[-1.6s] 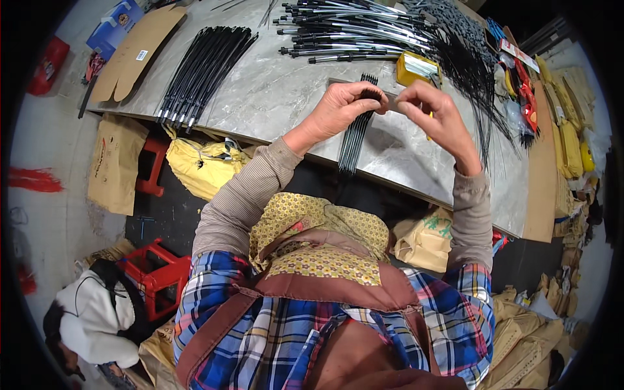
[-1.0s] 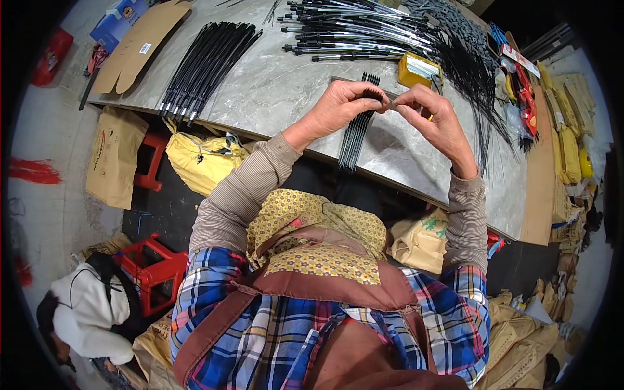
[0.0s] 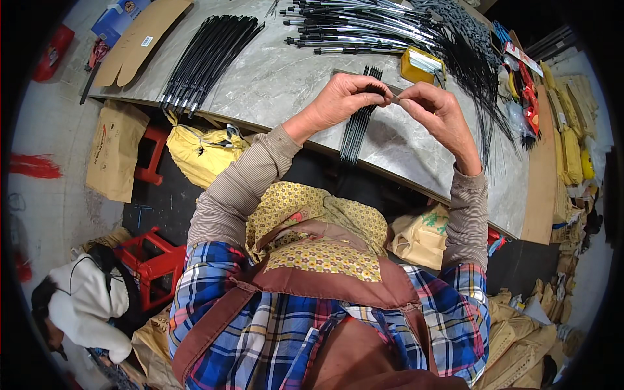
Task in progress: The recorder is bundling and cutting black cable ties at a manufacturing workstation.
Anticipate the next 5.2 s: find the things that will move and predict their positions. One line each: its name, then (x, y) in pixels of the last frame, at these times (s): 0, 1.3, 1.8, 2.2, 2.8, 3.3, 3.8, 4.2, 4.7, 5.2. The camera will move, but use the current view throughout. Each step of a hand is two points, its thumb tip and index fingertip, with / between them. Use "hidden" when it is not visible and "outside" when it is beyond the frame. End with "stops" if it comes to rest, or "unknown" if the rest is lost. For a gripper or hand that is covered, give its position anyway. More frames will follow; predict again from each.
bundle of thin black ribs: (359, 119) (359, 122) (360, 121) (359, 123) (357, 125) (358, 129) (358, 136) (361, 135) (355, 132) (361, 138)
thin silver wire: (395, 97) (388, 95) hidden hidden hidden hidden (372, 116) (372, 124) (390, 127) (381, 117)
left hand: (383, 102)/(393, 98) (382, 106)/(392, 102) (381, 107)/(392, 104) (379, 111)/(388, 110) (378, 113)/(387, 111) (377, 117)/(389, 116) (371, 126)/(380, 125) (368, 129)/(377, 123) (365, 127)/(375, 123) (382, 124)/(391, 119)
right hand: (405, 106)/(402, 107) (399, 102)/(389, 94) (394, 100)/(386, 92) (390, 105)/(380, 93) (388, 110)/(376, 98) (388, 114)/(379, 102) (373, 133)/(371, 119) (368, 143)/(373, 127) (384, 104)/(381, 96) (371, 100)/(369, 91)

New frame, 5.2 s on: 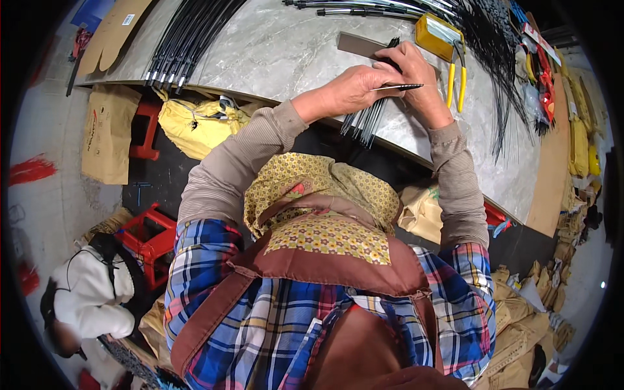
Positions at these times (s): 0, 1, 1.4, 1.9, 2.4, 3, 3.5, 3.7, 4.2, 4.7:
bundle of thin black ribs: (371, 109) (367, 99) (370, 96) (371, 90) (367, 99) (364, 99) (373, 95) (370, 95) (370, 88) (368, 87)
thin silver wire: (395, 88) hidden hidden hidden hidden hidden hidden hidden hidden (400, 69)
left hand: (396, 95)/(405, 91) (390, 85)/(393, 83) (393, 78)/(395, 78) (394, 71)/(393, 74) (396, 76)/(389, 83) (394, 73)/(384, 84) (391, 79)/(384, 84) (391, 78)/(383, 83) (385, 79)/(386, 81) (381, 84)/(389, 82)
right hand: (383, 67)/(380, 58) (376, 132)/(385, 107) (352, 133)/(353, 108) (361, 149)/(380, 131) (342, 150)/(349, 138) (342, 141)/(343, 136) (345, 139)/(344, 135) (342, 141)/(344, 138) (339, 140)/(344, 121) (341, 134)/(347, 115)

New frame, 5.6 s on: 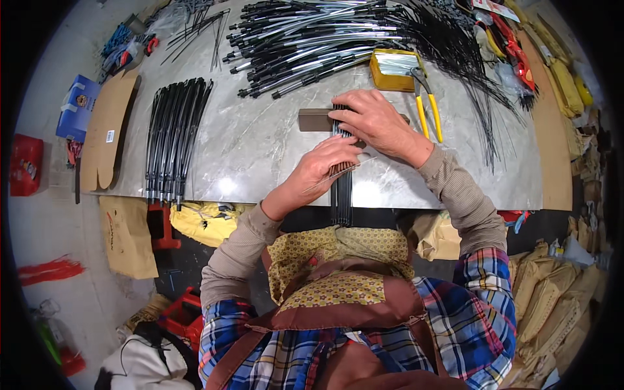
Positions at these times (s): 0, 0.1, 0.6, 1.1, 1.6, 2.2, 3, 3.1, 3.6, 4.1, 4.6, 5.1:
thin silver wire: hidden hidden hidden (363, 155) (348, 179) (345, 193) (347, 193) (347, 193) (347, 194) (348, 194) (346, 191) (347, 186)
right hand: (347, 119)/(339, 107) (361, 100)/(355, 93) (403, 59)/(407, 58) (388, 77)/(389, 74) (381, 104)/(379, 101) (376, 103)/(374, 101) (378, 103)/(372, 101) (378, 102)/(372, 101) (379, 103)/(373, 101) (377, 104)/(370, 101) (376, 102)/(372, 100) (374, 100)/(369, 97)

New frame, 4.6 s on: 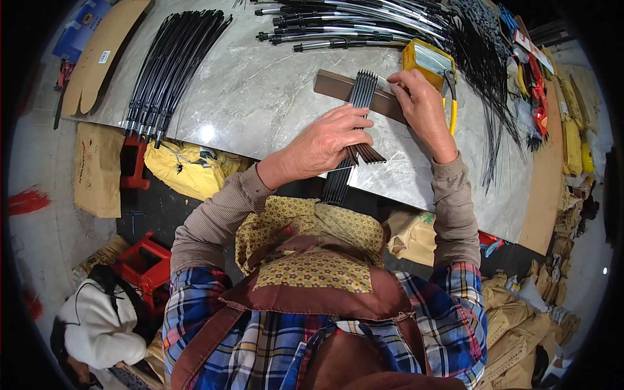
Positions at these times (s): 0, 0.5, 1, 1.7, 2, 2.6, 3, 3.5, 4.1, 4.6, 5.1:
bundle of thin black ribs: (353, 147) (353, 146) (352, 147) (352, 147) (352, 147) (351, 145) (368, 136) (423, 162) (372, 220) (375, 228) (382, 224)
thin silver wire: (343, 168) (346, 162) (365, 156) (366, 156) (367, 155) (374, 150) (389, 141) hidden hidden hidden hidden
left hand: (352, 148)/(366, 143) (355, 149)/(367, 142) (356, 147)/(368, 138) (357, 147)/(368, 138) (358, 147)/(366, 138) (360, 144)/(366, 138) (375, 140)/(379, 134) (441, 196)/(439, 192) (386, 218)/(389, 224) (383, 225)/(383, 240) (380, 208)/(384, 208)
right hand: (398, 88)/(394, 85) (396, 86)/(393, 81) (392, 82)/(389, 77) (394, 80)/(388, 74) (392, 81)/(384, 73) (379, 88)/(360, 68) (380, 95)/(366, 71) (390, 206)/(386, 196) (354, 240)/(358, 234) (401, 204)/(381, 204) (398, 197)/(386, 194)

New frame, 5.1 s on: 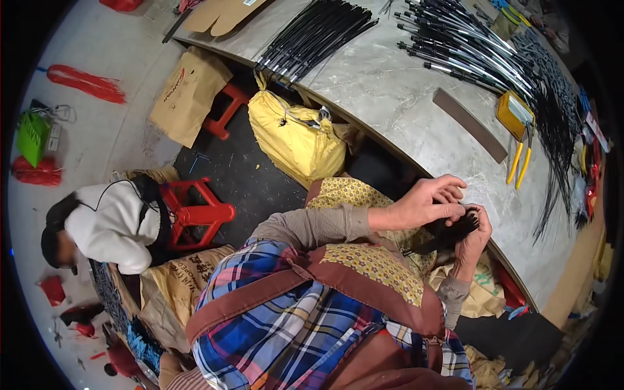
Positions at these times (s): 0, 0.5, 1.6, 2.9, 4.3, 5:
bundle of thin black ribs: (452, 230) (447, 226) (437, 220) (440, 223) (428, 221) (428, 213)
left hand: (459, 209)/(460, 213) (442, 194)/(449, 193) (475, 113)/(481, 112) unknown
right hand: (470, 213)/(461, 207) (457, 211)/(450, 202) (442, 211)/(444, 206) (444, 206)/(444, 203) (439, 205)/(439, 194) (435, 198)/(435, 190)

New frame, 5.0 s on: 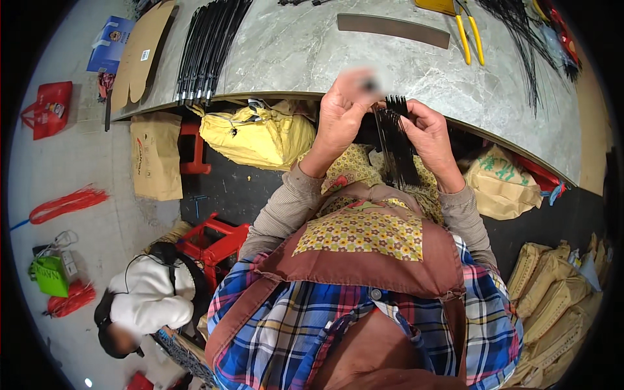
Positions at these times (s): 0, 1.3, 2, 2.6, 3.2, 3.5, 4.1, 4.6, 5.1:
bundle of thin black ribs: (397, 139) (388, 138) (387, 138) (393, 138) (397, 142) (399, 141) (380, 140) stops
umbrella shaft with black cap: (376, 112) (372, 114) (371, 113) (380, 118) (385, 125) (389, 123) (373, 113) (371, 116) (374, 119)
left hand: (377, 101)/(374, 76) (369, 109)/(368, 85) (371, 106)/(374, 87) (372, 108)/(376, 91) (378, 112)/(382, 98) (381, 109)/(387, 95) (368, 110)/(366, 95) (369, 112)/(366, 100) (367, 114)/(366, 100)
right hand: (396, 120)/(391, 112) (385, 121)/(387, 115) (385, 120)/(388, 119) (391, 119)/(397, 116) (393, 119)/(397, 115) (397, 118)/(404, 121) (376, 122)/(384, 124) (380, 123)/(386, 124) (381, 122)/(387, 125)

